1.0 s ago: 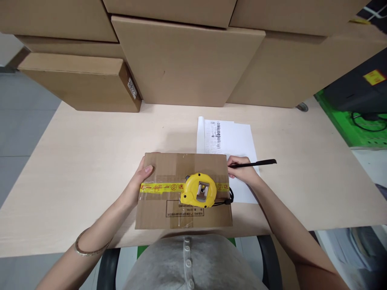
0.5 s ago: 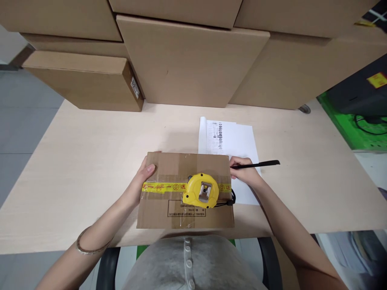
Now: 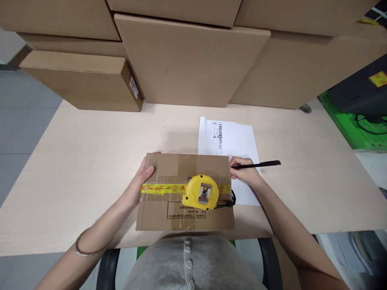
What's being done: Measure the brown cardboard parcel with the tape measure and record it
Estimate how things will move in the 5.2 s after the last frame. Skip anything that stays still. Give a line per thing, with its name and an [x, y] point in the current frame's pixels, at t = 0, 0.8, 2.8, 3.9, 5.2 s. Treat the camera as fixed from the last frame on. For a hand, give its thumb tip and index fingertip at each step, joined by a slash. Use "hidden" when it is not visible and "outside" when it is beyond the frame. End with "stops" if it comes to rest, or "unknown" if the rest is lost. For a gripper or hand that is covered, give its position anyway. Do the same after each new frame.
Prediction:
yellow tape measure with black strap: [201, 193] [201, 193] [201, 193] [169, 183] [255, 180]
black pen: [256, 164] [257, 164] [243, 148] [234, 156] [234, 156]
right hand: [221, 168]/[233, 172] [221, 167]/[233, 171] [231, 159]/[242, 171] [155, 205]/[157, 176] [247, 188]/[247, 173]

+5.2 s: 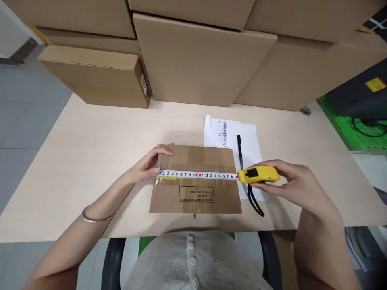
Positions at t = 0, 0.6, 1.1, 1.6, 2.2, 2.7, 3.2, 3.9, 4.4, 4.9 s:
brown SF Express cardboard parcel with yellow tape: [195, 179] [197, 181] [196, 180] [202, 166] [208, 164] [200, 167] [205, 166] [207, 165] [205, 165] [209, 167]
yellow tape measure with black strap: [259, 175] [172, 175] [265, 145] [308, 192] [268, 160] [181, 157] [283, 162] [275, 164] [170, 168] [286, 183]
left hand: [161, 171]/[170, 156] [151, 168]/[171, 151] [147, 144]/[165, 155] [107, 148]/[148, 125] [128, 158]/[165, 134] [155, 155]/[165, 146] [158, 160]/[166, 146] [157, 159]/[165, 146] [142, 154]/[165, 142] [160, 177]/[167, 135]
right hand: [252, 181]/[253, 168] [165, 185]/[164, 177] [258, 136]/[255, 143] [318, 194]/[286, 183] [248, 179]/[266, 141] [175, 163]/[156, 146] [279, 170]/[274, 152] [266, 174]/[262, 149] [168, 177]/[167, 157] [279, 173]/[278, 178]

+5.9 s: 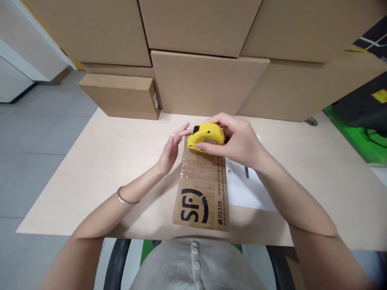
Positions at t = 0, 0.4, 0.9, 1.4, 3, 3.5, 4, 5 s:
yellow tape measure with black strap: [207, 138] [216, 142] [245, 146] [209, 145] [215, 191] stops
black pen: [247, 171] [247, 171] [247, 171] [247, 171] [247, 171] [246, 158] [267, 169] [265, 170]
left hand: [168, 133]/[191, 133] [185, 141]/[192, 138] [186, 143]/[192, 139] [178, 140]/[193, 135] unknown
right hand: [196, 147]/[202, 132] [210, 149]/[207, 139] [235, 155]/[236, 142] [200, 157]/[204, 145] [212, 180]/[215, 177] [242, 165]/[248, 175] [234, 168]/[242, 172] [232, 172]/[244, 176]

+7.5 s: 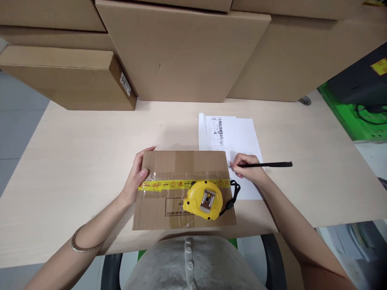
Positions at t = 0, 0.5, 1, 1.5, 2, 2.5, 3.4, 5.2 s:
brown SF Express cardboard parcel with yellow tape: [184, 189] [184, 189] [186, 190] [180, 191] [179, 192] [185, 188] [184, 191] [188, 182]
yellow tape measure with black strap: [204, 200] [204, 200] [204, 200] [192, 208] [155, 185] [257, 181] [162, 201] hidden
black pen: [262, 165] [261, 164] [222, 151] stops
left hand: [146, 169]/[153, 150] [146, 169]/[153, 150] [135, 182]/[153, 160] [124, 170]/[157, 167] [139, 187]/[157, 170] [144, 185]/[155, 168] [128, 186]/[153, 159] [121, 178]/[146, 165]
right hand: [228, 165]/[239, 169] [228, 165]/[238, 168] [236, 153]/[244, 166] [185, 222]/[189, 189] [156, 196]/[140, 176] [257, 190]/[253, 171] [165, 208]/[157, 195] unknown

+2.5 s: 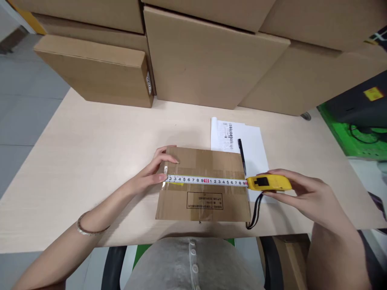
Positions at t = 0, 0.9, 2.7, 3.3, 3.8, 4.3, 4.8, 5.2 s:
brown SF Express cardboard parcel with yellow tape: [204, 184] [203, 186] [214, 177] [216, 175] [214, 178] [209, 197] [213, 188] [214, 191]
yellow tape measure with black strap: [270, 183] [185, 192] hidden [294, 173] [256, 181] [252, 150] [249, 126] [221, 142]
left hand: [165, 177]/[175, 163] [153, 177]/[174, 154] [155, 166]/[172, 158] [168, 171]/[172, 160] [158, 186]/[174, 163] [174, 235]/[180, 212] [204, 251]/[198, 232] [167, 136]/[194, 130]
right hand: [269, 191]/[266, 173] [187, 200]/[181, 187] unknown

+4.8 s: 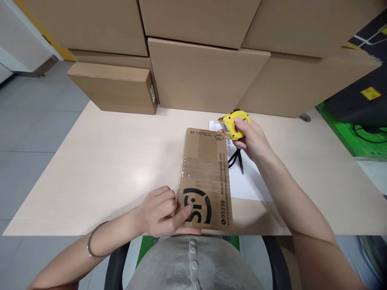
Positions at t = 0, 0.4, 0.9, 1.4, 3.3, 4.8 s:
brown SF Express cardboard parcel with yellow tape: [204, 179] [205, 181] [204, 181] [205, 180] hidden [199, 188]
yellow tape measure with black strap: [236, 125] [208, 137] [246, 142] [249, 146] [202, 190] [202, 193]
black pen: [240, 160] [240, 160] [240, 160] [240, 160] [240, 160] [267, 169]
left hand: [196, 235]/[191, 216] [164, 134]/[188, 130] [186, 142]/[195, 139] [187, 143]/[195, 139] unknown
right hand: [231, 118]/[229, 123] [199, 148]/[198, 124] [231, 150]/[225, 133] [240, 154]/[239, 133] [200, 182]/[206, 174] [232, 169]/[242, 173]

